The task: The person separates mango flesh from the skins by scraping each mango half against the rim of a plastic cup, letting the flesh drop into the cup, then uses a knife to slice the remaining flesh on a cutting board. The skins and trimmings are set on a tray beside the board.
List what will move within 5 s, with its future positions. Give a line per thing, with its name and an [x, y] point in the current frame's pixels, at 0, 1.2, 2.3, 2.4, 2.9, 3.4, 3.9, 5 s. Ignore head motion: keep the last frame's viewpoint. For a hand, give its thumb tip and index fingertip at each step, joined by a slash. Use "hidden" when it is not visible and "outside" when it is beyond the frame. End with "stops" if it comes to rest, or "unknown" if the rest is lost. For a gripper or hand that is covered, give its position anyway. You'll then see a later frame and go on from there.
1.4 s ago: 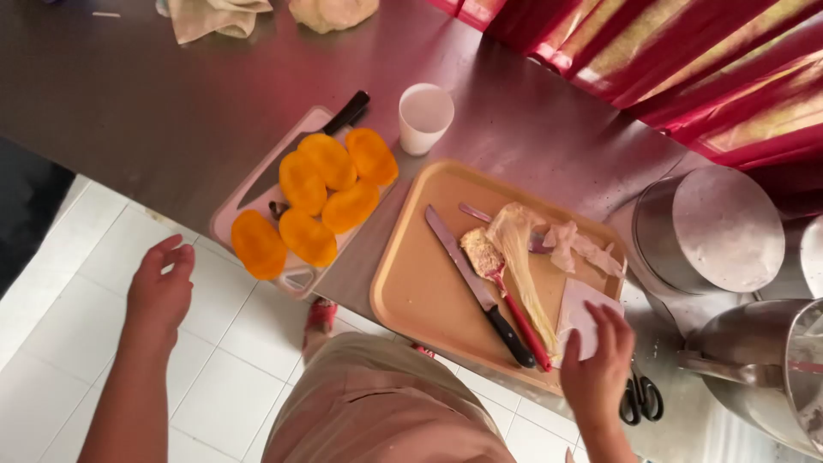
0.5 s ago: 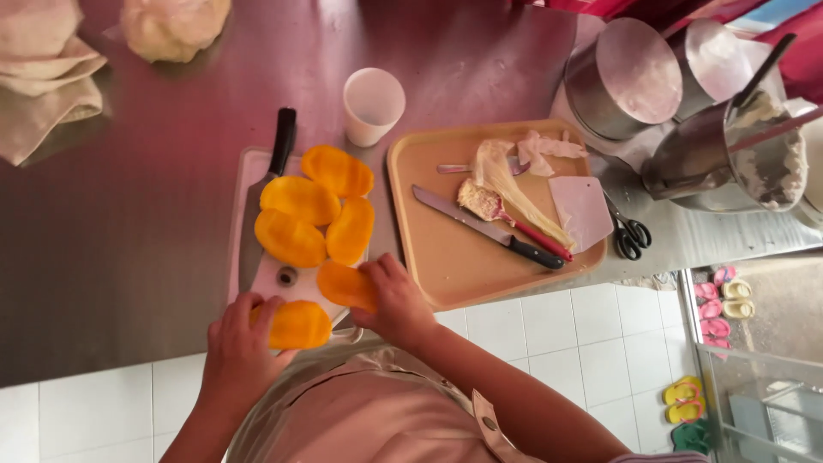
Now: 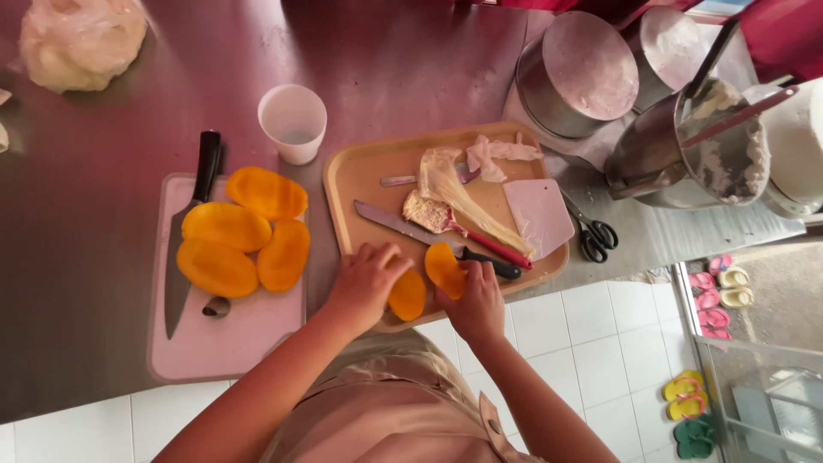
mango half: [226, 225] [226, 225] [226, 225] [226, 225] [238, 240] [256, 220] [272, 222] [101, 289]
mango half: [406, 293] hidden hidden hidden [326, 272] stops
mango half: [216, 268] [224, 272] [376, 298] [369, 290] stops
mango half: [266, 193] [252, 190] [380, 240] [381, 234] [372, 239] stops
mango half: [284, 255] [284, 255] [284, 255] [284, 255] [270, 275] [310, 230] [350, 156] [361, 165]
small metal piping tip: [216, 307] [216, 307] [216, 307] [216, 307] [216, 307] [216, 307] [216, 307] [363, 196]
left hand: [384, 288]/[407, 261] [252, 255]/[187, 223] [391, 280]/[362, 232] [384, 279]/[358, 226] [233, 228]/[249, 209] [271, 258]/[250, 208] [285, 206]/[286, 190] [48, 278]/[113, 249]
right hand: [439, 288]/[462, 268] [276, 219]/[267, 163] [389, 264]/[400, 221] [382, 258]/[401, 217] [290, 262]/[249, 254] [331, 256]/[314, 205] [339, 163]/[335, 104] [362, 204]/[360, 188]

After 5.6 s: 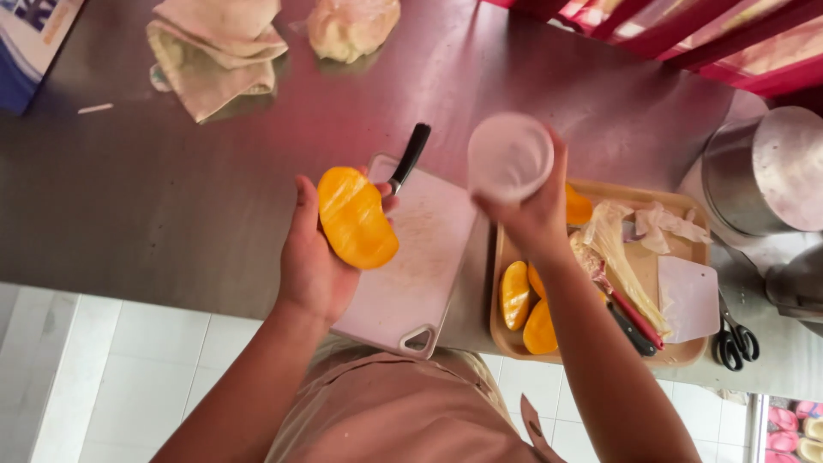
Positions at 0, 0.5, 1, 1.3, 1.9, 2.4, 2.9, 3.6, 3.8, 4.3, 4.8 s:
translucent plastic cup: [511, 159] [478, 275] [482, 294] [473, 317] [473, 311] [482, 296] [488, 293] [491, 290] [483, 294] [479, 295] [469, 296]
mango half: [356, 217] [411, 241] [404, 235] [436, 241] [451, 247] [457, 254] [461, 259] [465, 268] [461, 272] [459, 278] [454, 284]
left hand: [297, 178]/[360, 174] [348, 218]/[392, 202] [364, 192]/[430, 193] [401, 210]/[458, 189] [417, 223]/[470, 206] [424, 220]/[472, 207] [423, 228]/[474, 215] [401, 216]/[472, 202] [420, 206]/[492, 203] [436, 223]/[491, 227] [445, 234]/[490, 252]
right hand: [474, 198]/[532, 129] [484, 310]/[476, 232] [461, 344]/[511, 246] [443, 356]/[501, 274] [443, 347]/[505, 267] [447, 329]/[505, 251] [450, 317]/[517, 248] [450, 311]/[523, 246] [443, 322]/[509, 249] [438, 319]/[508, 251] [433, 323]/[494, 249]

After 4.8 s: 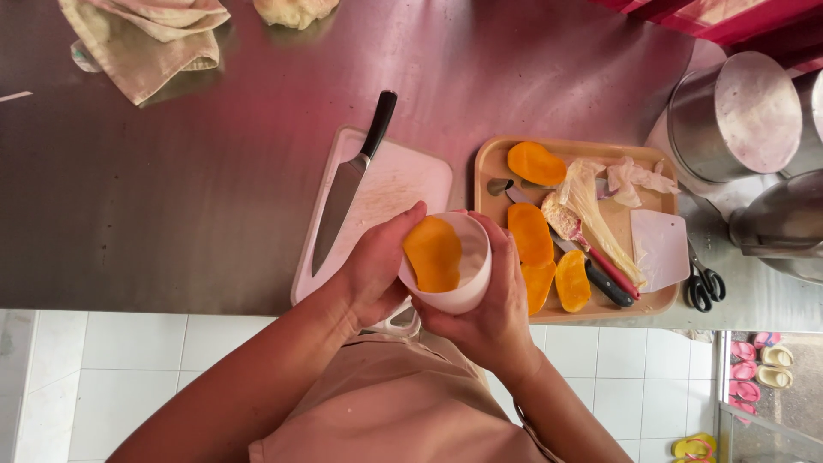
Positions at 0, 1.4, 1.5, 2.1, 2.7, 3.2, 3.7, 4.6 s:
translucent plastic cup: [450, 264] [429, 227] [426, 225] [439, 223] [454, 221] [475, 214] [486, 227] [662, 285]
mango half: [433, 253] [420, 219] [414, 217] [414, 218] [420, 217] [414, 182] [396, 197] [378, 178]
mango skin: hidden [367, 223] [363, 228] [351, 237] [351, 237] [351, 237] [351, 237] [348, 244]
left hand: [418, 203]/[466, 218] [387, 224]/[384, 208] [393, 224]/[390, 199] [412, 232]/[412, 198] [414, 224]/[410, 208] [402, 182]/[406, 165] [380, 186]/[387, 193] [332, 231]/[325, 220]
right hand: [415, 297]/[471, 213] [423, 262]/[435, 185] [422, 263]/[426, 183] [434, 265]/[435, 182] [444, 261]/[451, 179] [458, 252]/[493, 174] [463, 260]/[515, 187] [615, 293]/[694, 256]

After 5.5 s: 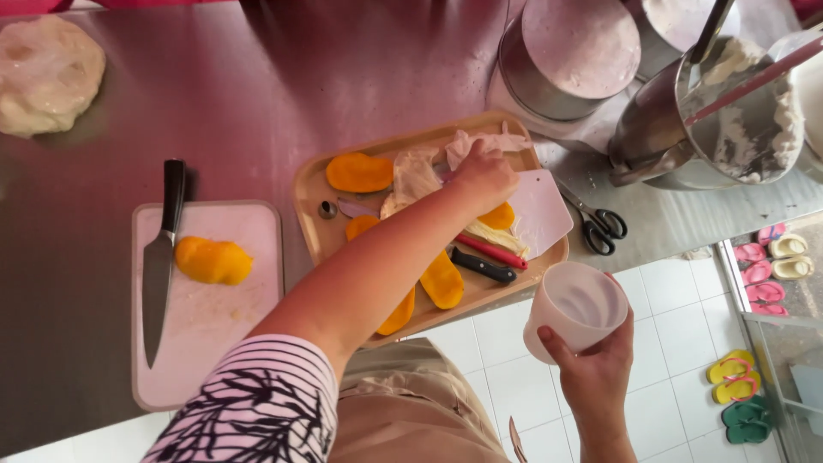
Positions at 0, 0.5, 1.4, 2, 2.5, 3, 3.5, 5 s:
translucent plastic cup: [575, 311] [533, 279] [494, 305] [274, 355] [214, 379] [209, 376] [212, 376] [197, 391]
mango half: [339, 308] [339, 308] [358, 306] [162, 297] [10, 371] [12, 385] outside outside
mango skin: [496, 215] [482, 205] stops
left hand: [501, 186]/[498, 189] [354, 284]/[397, 249] [362, 309]/[348, 290] [159, 255]/[186, 236] [26, 308]/[114, 268] [49, 328]/[131, 295] [2, 320]/[89, 295] outside/[72, 292]
right hand: [542, 328]/[601, 281] [502, 306]/[555, 245] [461, 335]/[517, 268] [269, 406]/[286, 299] [210, 426]/[220, 317] [201, 424]/[215, 319] [202, 428]/[224, 317] [196, 429]/[201, 335]

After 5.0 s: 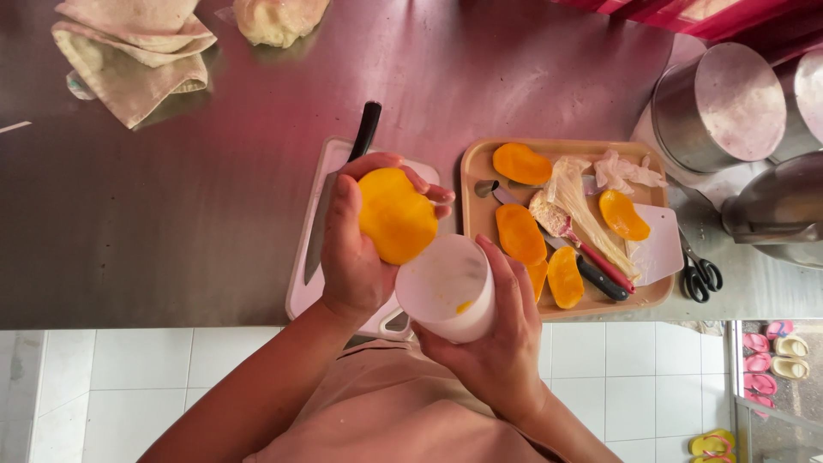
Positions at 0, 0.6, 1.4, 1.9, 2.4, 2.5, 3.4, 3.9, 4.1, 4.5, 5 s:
translucent plastic cup: [446, 287] [447, 283] [451, 275] [460, 276] [473, 277] [471, 276] [465, 271] [460, 263] [454, 261] stops
mango half: [395, 215] [407, 222] [417, 235] [416, 234] [421, 227] [424, 230] [426, 237] [431, 242] [427, 243] [429, 248] [431, 257]
left hand: [344, 180]/[399, 166] [355, 186]/[409, 175] [379, 201]/[429, 189] [368, 186]/[416, 169] [374, 177]/[431, 163] [380, 179]/[435, 166] [386, 202]/[435, 185] [392, 216]/[434, 192] [390, 216]/[432, 195] [398, 220]/[443, 209] [404, 221]/[444, 234]
right hand: [419, 320]/[481, 239] [419, 314]/[482, 237] [412, 304]/[477, 225] [429, 317]/[487, 224] [442, 317]/[490, 232] [441, 316]/[491, 229] [429, 305]/[483, 222] [424, 300]/[477, 217] [418, 299]/[470, 214] [422, 297]/[474, 210] [424, 302]/[466, 211]

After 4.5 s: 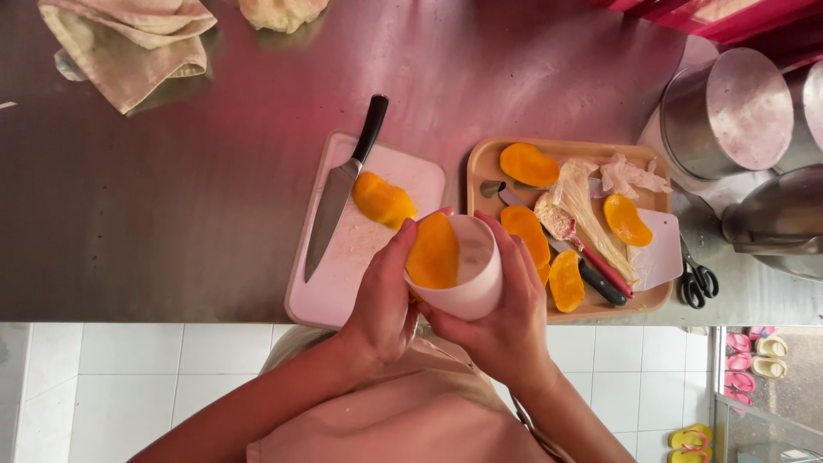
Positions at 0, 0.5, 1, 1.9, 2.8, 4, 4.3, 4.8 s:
translucent plastic cup: [459, 266] [456, 271] [449, 276] [417, 251] [648, 347] [693, 337] [638, 313] [511, 293]
mango half: [433, 251] [436, 260] [440, 272] [386, 244] [355, 236] stops
mango half: [525, 235] [525, 235] [525, 235] [525, 235] [525, 235] [551, 233] [532, 212] [472, 219]
mango skin: hidden hidden hidden [322, 258] [576, 217] [627, 211] stops
left hand: [403, 222]/[449, 211] [409, 223]/[449, 237] [405, 213]/[471, 242] [317, 232]/[327, 225] [576, 203]/[571, 173] [543, 263]/[538, 201] [544, 206]/[527, 180] [411, 175]/[477, 154]
right hand: [426, 302]/[483, 215] [428, 308]/[475, 217] [428, 320]/[467, 220] [419, 293]/[406, 213] [643, 375]/[649, 311] [695, 364]/[696, 300] [627, 347]/[646, 277] [485, 336]/[541, 238]

